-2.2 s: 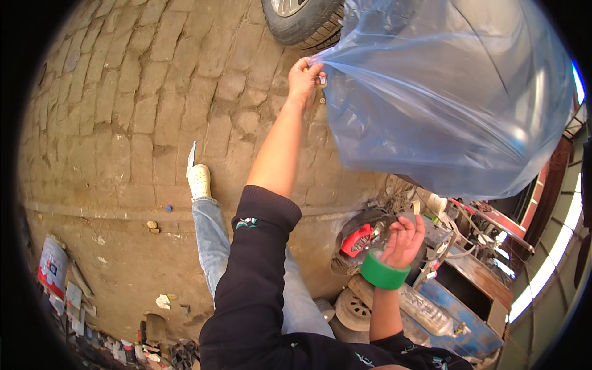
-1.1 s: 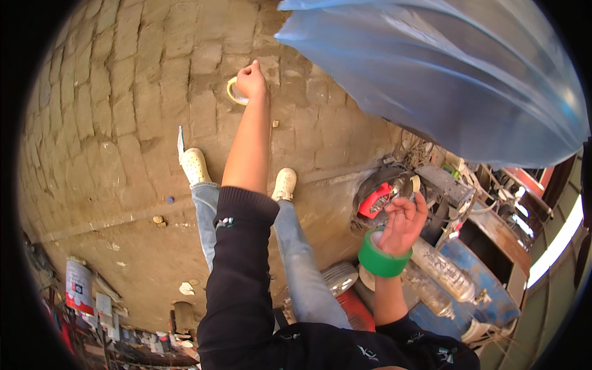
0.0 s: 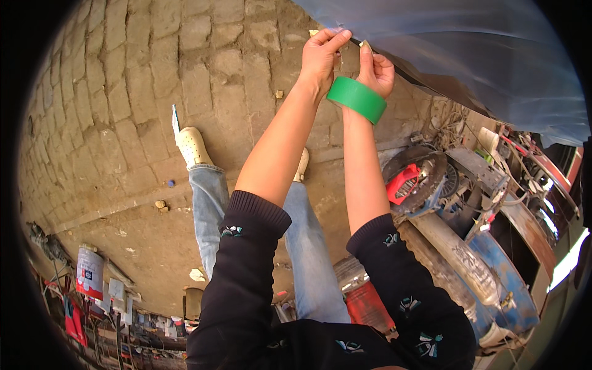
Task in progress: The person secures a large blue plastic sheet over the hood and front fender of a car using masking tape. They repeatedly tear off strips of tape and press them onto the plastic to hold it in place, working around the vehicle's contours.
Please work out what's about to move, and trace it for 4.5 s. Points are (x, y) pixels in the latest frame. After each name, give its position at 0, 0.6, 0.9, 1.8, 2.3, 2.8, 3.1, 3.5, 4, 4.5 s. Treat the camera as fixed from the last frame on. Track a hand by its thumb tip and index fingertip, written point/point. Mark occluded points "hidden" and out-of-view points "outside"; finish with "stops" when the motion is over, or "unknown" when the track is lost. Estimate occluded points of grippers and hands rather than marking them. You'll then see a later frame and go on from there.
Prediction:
roll of yellowish masking tape: (319, 41) (316, 34) (316, 34) (233, 203) hidden hidden hidden hidden outside hidden
strip of masking tape: (364, 44) (363, 36) (363, 36) (365, 29) hidden hidden hidden hidden hidden hidden
strip of masking tape: hidden hidden hidden hidden hidden hidden hidden hidden (52, 198) (240, 158)
left hand: (349, 32)/(342, 34) (357, 33)/(349, 37) (358, 33)/(350, 36) (244, 219)/(216, 178) unknown
right hand: (365, 48)/(373, 55) (373, 39)/(380, 50) (373, 42)/(373, 55) (247, 227)/(245, 171) unknown

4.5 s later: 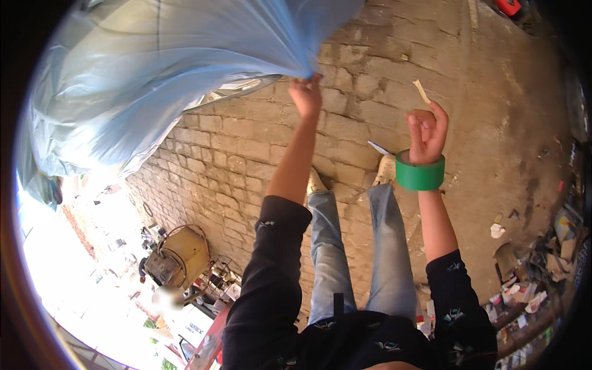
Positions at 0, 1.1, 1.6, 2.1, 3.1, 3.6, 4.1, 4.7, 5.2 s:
blue plastic sheet: (166, 60) (144, 98) (177, 91) (132, 96) (172, 42) (163, 51) (169, 39) (161, 31) (151, 32)
roll of yellowish masking tape: hidden (182, 136) hidden hidden (269, 102) (279, 106) (285, 88) (270, 77) (270, 85)
strip of masking tape: (421, 91) hidden hidden hidden hidden hidden hidden (330, 64) (263, 50)
left hand: (319, 75)/(317, 76) (159, 133)/(172, 116) (200, 112)/(203, 116) (283, 78)/(278, 69) (273, 85)/(271, 79) (293, 88)/(292, 83) (301, 66)/(276, 53) (263, 53)/(265, 49) (266, 58)/(270, 52)
right hand: (409, 117)/(427, 101) (356, 55)/(385, 47) (356, 58)/(392, 52) (321, 69)/(354, 62) (297, 66)/(316, 54) (310, 57)/(333, 49) (305, 62)/(320, 52) (311, 79)/(331, 69) (261, 53)/(269, 48)

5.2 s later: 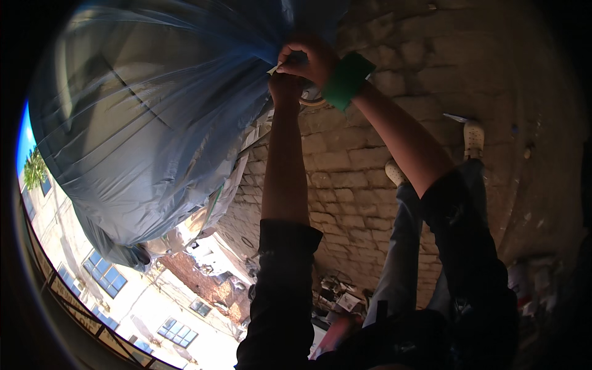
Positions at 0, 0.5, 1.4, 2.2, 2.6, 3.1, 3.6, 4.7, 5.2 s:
blue plastic sheet: (157, 106) (151, 123) (155, 120) (144, 80) (144, 80) (144, 80) (144, 80) (144, 80) outside
roll of yellowish masking tape: (313, 96) (307, 100) (308, 89) (423, 197) (459, 199) (423, 171) (352, 160) (363, 14) (333, 9)
strip of masking tape: (275, 68) (263, 65) stops
left hand: (294, 71)/(294, 64) (294, 77)/(290, 69) (293, 78)/(290, 69) (407, 176)/(405, 147) (450, 178)/(458, 140) (429, 181)/(425, 152) (367, 170)/(371, 160) (348, 22)/(363, 12) (312, 31)/(323, 26)
right hand: (278, 71)/(282, 62) (270, 59)/(289, 48) (280, 31)/(304, 27) (427, 180)/(427, 175) (461, 173)/(459, 177) (435, 171)/(436, 167) (406, 170)/(410, 165) (354, 71)/(368, 65) (290, 63)/(295, 52)

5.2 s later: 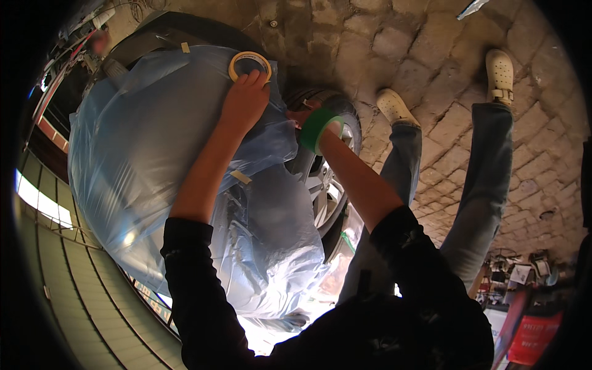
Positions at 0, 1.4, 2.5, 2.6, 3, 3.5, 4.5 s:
blue plastic sheet: (176, 166) (173, 157) (172, 162) (168, 158) (267, 257) stops
roll of yellowish masking tape: (250, 69) (256, 64) (258, 63) (255, 54) (323, 83) (426, 211) (399, 303)
left hand: (262, 99)/(263, 87) (270, 91)/(270, 85) (269, 87)/(267, 85) (264, 83)/(267, 78) (337, 97)/(325, 57) (449, 218)/(422, 176) (416, 308)/(391, 296)
right hand: (292, 123)/(290, 109) (284, 85)/(286, 90) (272, 102)/(282, 91) (276, 100)/(284, 91) (352, 103)/(360, 85) (451, 211)/(448, 191) (407, 309)/(401, 307)

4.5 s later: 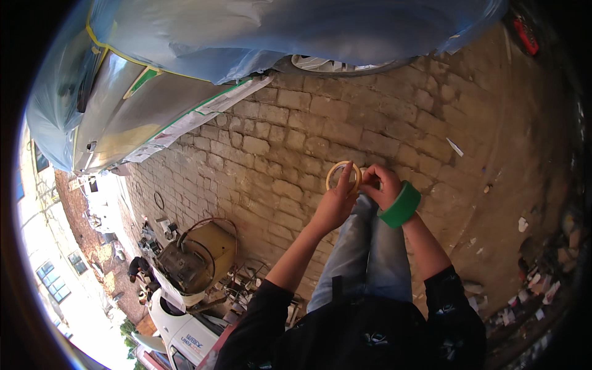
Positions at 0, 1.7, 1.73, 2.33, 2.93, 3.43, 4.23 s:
blue plastic sheet: (278, 32) (278, 32) (278, 32) (278, 32) (278, 32) (292, 22) (270, 33)
roll of yellowish masking tape: (343, 178) (352, 253) (349, 250) (277, 249) (292, 179) (331, 98) hidden
strip of masking tape: hidden hidden hidden (289, 248) (287, 225) (396, 89) (320, 51)
left hand: (354, 197)/(348, 161) (367, 262)/(356, 230) (365, 262)/(356, 228) (282, 255)/(278, 240) (285, 163)/(286, 152) (317, 79)/(326, 74) (308, 68)/(314, 60)
right hand: (362, 187)/(365, 178) (373, 258)/(373, 244) (371, 256)/(371, 243) (304, 251)/(306, 248) (301, 229)/(301, 226) (406, 77)/(392, 75) (320, 44)/(319, 47)

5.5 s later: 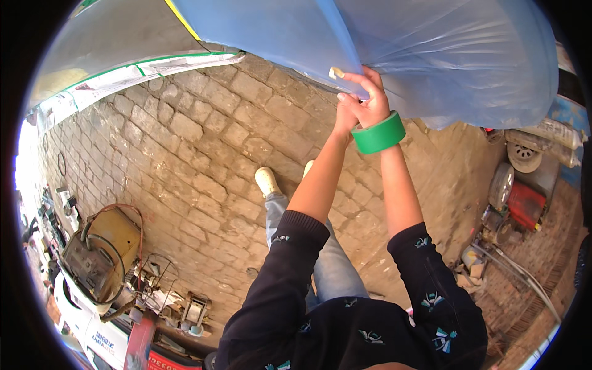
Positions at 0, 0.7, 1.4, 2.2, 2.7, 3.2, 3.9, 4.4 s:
blue plastic sheet: (388, 55) (402, 55) (405, 30) (424, 30) (414, 21) (401, 6) outside outside
roll of yellowish masking tape: hidden (373, 102) (271, 117) (312, 45) (315, 51) (273, 75) (233, 65) (219, 63)
strip of masking tape: (336, 73) (355, 71) (350, 77) (336, 101) (334, 129) (321, 54) (220, 39) (201, 37)
left hand: (364, 97)/(363, 90) (344, 78)/(377, 78) (307, 92)/(291, 86) (346, 47)/(346, 50) (348, 59)/(347, 54) (288, 46)/(288, 46) (251, 47)/(253, 49) (272, 47)/(241, 36)
right hand: (339, 95)/(343, 78) (375, 90)/(360, 77) (367, 105)/(357, 79) (344, 115)/(342, 100) (339, 129)/(346, 124) (351, 99)/(330, 53) (257, 63)/(223, 33) (233, 63)/(206, 31)

